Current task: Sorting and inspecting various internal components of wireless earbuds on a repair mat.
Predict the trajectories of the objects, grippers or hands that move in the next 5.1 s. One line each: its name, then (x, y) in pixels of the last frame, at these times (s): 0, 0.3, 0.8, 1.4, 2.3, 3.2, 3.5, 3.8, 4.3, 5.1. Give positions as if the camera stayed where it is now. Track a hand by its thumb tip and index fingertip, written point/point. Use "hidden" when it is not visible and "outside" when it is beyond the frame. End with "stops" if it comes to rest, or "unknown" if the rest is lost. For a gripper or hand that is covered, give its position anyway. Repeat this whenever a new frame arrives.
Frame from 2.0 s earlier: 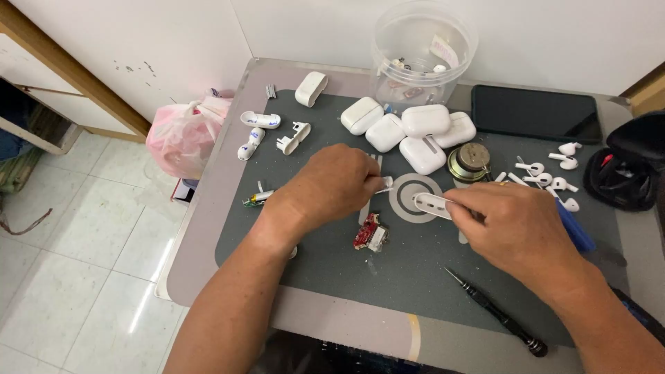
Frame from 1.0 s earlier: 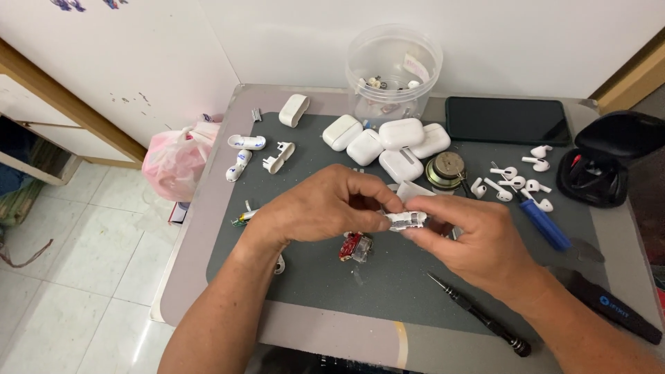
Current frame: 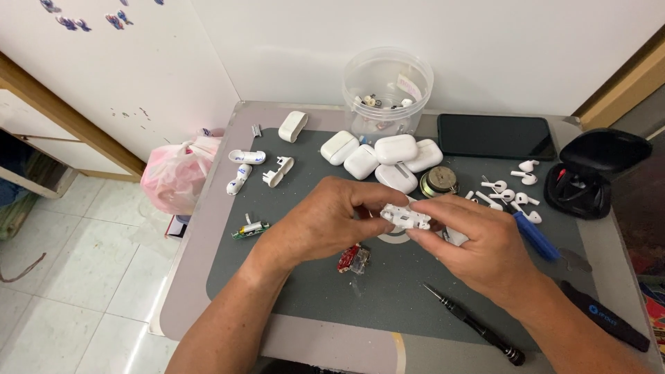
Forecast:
white plastic inner frame: (406, 217) (404, 232) (402, 249) (403, 249) (407, 255) stops
red circuit board with battery: (353, 259) (353, 259) (355, 254) (359, 243) (367, 245) (398, 243) (400, 249) (405, 250) (407, 251) (409, 239)
left hand: (389, 229)/(410, 201) (380, 240)/(411, 211) (348, 267)/(358, 242) (338, 245)/(365, 239) (355, 244)/(346, 252) (394, 229)/(404, 227) (397, 241)/(405, 236) (398, 240)/(411, 237) (402, 244)/(410, 232) (399, 253)/(430, 211)
right hand: (416, 228)/(410, 205) (416, 243)/(403, 222) (410, 267)/(401, 247) (411, 269)/(399, 239) (409, 232)/(406, 218) (407, 240)/(405, 225) (405, 239)/(401, 234) (411, 235)/(403, 237) (422, 237)/(408, 234) (425, 233)/(411, 222)

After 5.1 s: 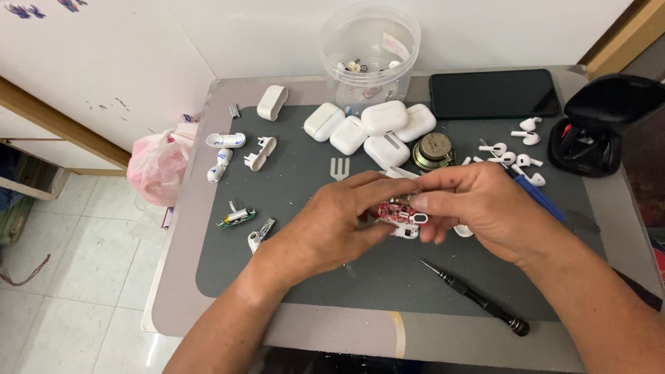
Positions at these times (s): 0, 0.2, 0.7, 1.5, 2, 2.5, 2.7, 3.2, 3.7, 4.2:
white plastic inner frame: (405, 231) (405, 231) (405, 231) (405, 231) (397, 226) (398, 231) (399, 218) (409, 215) (385, 214) hidden
red circuit board with battery: (401, 212) (409, 206) (414, 196) (414, 176) (422, 152) (421, 149) (424, 148) (434, 145) (429, 179) (395, 217)
left hand: (389, 228)/(419, 181) (396, 210)/(409, 187) (399, 210)/(407, 185) (391, 194)/(401, 181) (380, 235)/(393, 217) (389, 233)/(384, 242) (389, 221)/(389, 229) (381, 217)/(401, 199) (372, 224)/(388, 212) (380, 214)/(393, 187)
right hand: (417, 205)/(402, 194) (420, 194)/(405, 193) (425, 175)/(405, 188) (424, 183)/(413, 184) (439, 164)/(430, 175) (440, 165)/(426, 166) (442, 170)/(434, 162) (449, 167)/(434, 160) (433, 185)/(422, 166) (411, 219)/(394, 194)

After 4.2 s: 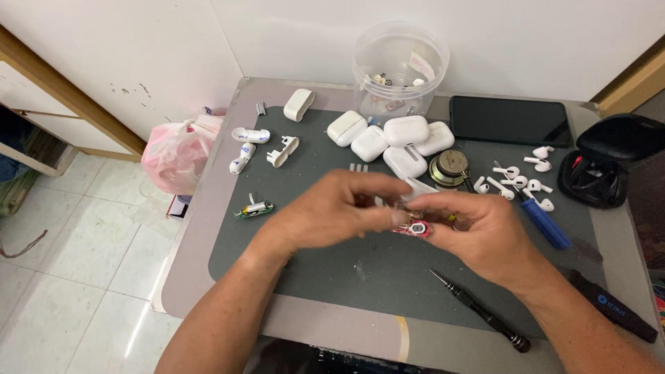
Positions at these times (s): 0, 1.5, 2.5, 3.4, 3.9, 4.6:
white plastic inner frame: hidden (389, 215) (394, 219) (401, 229) stops
red circuit board with battery: (412, 224) (383, 194) (388, 192) (401, 213) (403, 221) (406, 210)
left hand: (401, 219)/(415, 195) (371, 184)/(379, 188) (380, 180)/(382, 181) (394, 200)/(393, 213) (403, 206)/(409, 206) (397, 223)/(414, 201)
right hand: (426, 229)/(412, 203) (415, 219)/(402, 204) (394, 241)/(400, 210) (417, 220)/(410, 198) (424, 215)/(415, 207) (425, 207)/(419, 207)

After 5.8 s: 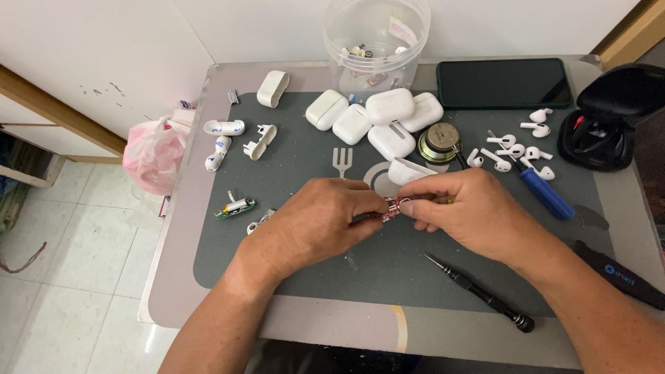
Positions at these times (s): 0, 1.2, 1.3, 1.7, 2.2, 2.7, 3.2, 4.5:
left hand: (380, 221)/(388, 216) (381, 215)/(397, 201) (384, 213)/(403, 198) (378, 213)/(400, 200) (377, 217)/(391, 212) (377, 216)/(392, 207) (375, 218)/(392, 211) (381, 215)/(399, 198)
right hand: (410, 212)/(399, 198) (399, 216)/(385, 195) (399, 219)/(387, 197) (398, 222)/(390, 206) (399, 222)/(388, 202) (398, 221)/(386, 200) (399, 220)/(384, 199) (398, 216)/(385, 197)

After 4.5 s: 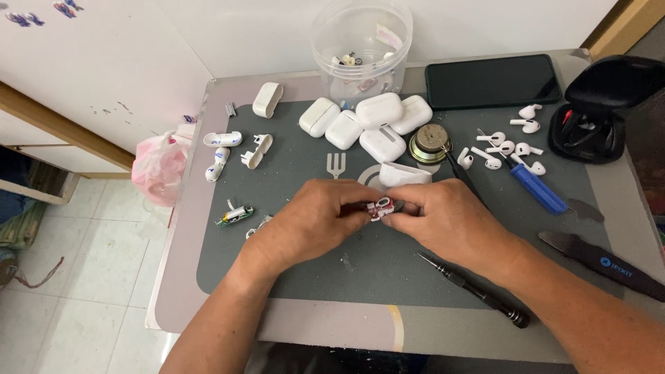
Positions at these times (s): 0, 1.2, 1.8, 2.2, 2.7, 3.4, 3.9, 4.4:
white plastic inner frame: (380, 213) (383, 192) (389, 188) (405, 178) (407, 196) (395, 193) (394, 192) (383, 199)
red circuit board with battery: (380, 206) (383, 175) (387, 172) (396, 167) (390, 191) (383, 186) (385, 186) (377, 193)
left hand: (370, 217)/(388, 200) (367, 188)/(370, 171) (375, 187)/(376, 170) (390, 214)/(386, 173) (385, 205)/(382, 178) (376, 199)/(376, 170) (377, 190)/(381, 175) (374, 176)/(380, 188)
right hand: (389, 217)/(376, 199) (397, 196)/(392, 162) (401, 196)/(398, 152) (407, 191)/(422, 149) (408, 203)/(425, 184) (400, 202)/(411, 181) (400, 202)/(408, 184) (395, 202)/(397, 186)

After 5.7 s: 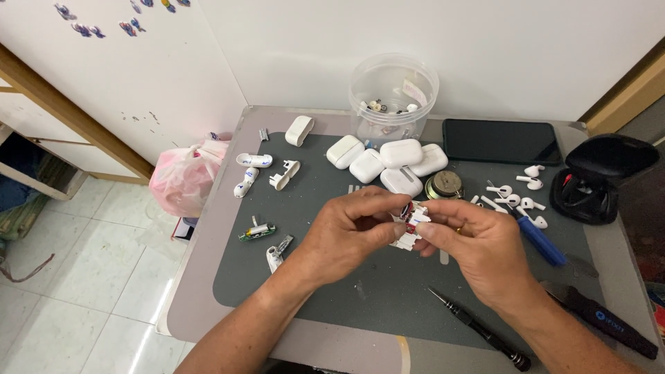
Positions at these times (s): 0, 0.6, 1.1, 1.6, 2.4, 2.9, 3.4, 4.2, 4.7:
white plastic inner frame: (410, 228) (408, 229) (410, 230) (414, 226) (406, 221) (413, 220) (412, 222) (405, 243) (384, 254)
red circuit board with battery: (406, 216) (403, 217) (404, 220) (407, 214) (406, 213) (414, 215) (414, 220) (401, 241) (387, 250)
left hand: (404, 229)/(412, 200) (399, 228)/(409, 203) (400, 230)/(407, 206) (408, 231)/(411, 204) (410, 238)/(409, 190) (405, 231)/(412, 200) (404, 231)/(414, 202) (400, 247)/(393, 224) (382, 257)/(380, 245)
right hand: (421, 232)/(420, 207) (421, 229)/(417, 207) (425, 232)/(419, 210) (428, 230)/(426, 206) (418, 228)/(417, 197) (432, 231)/(434, 193) (424, 233)/(426, 201) (415, 249)/(409, 229) (482, 237)/(485, 229)

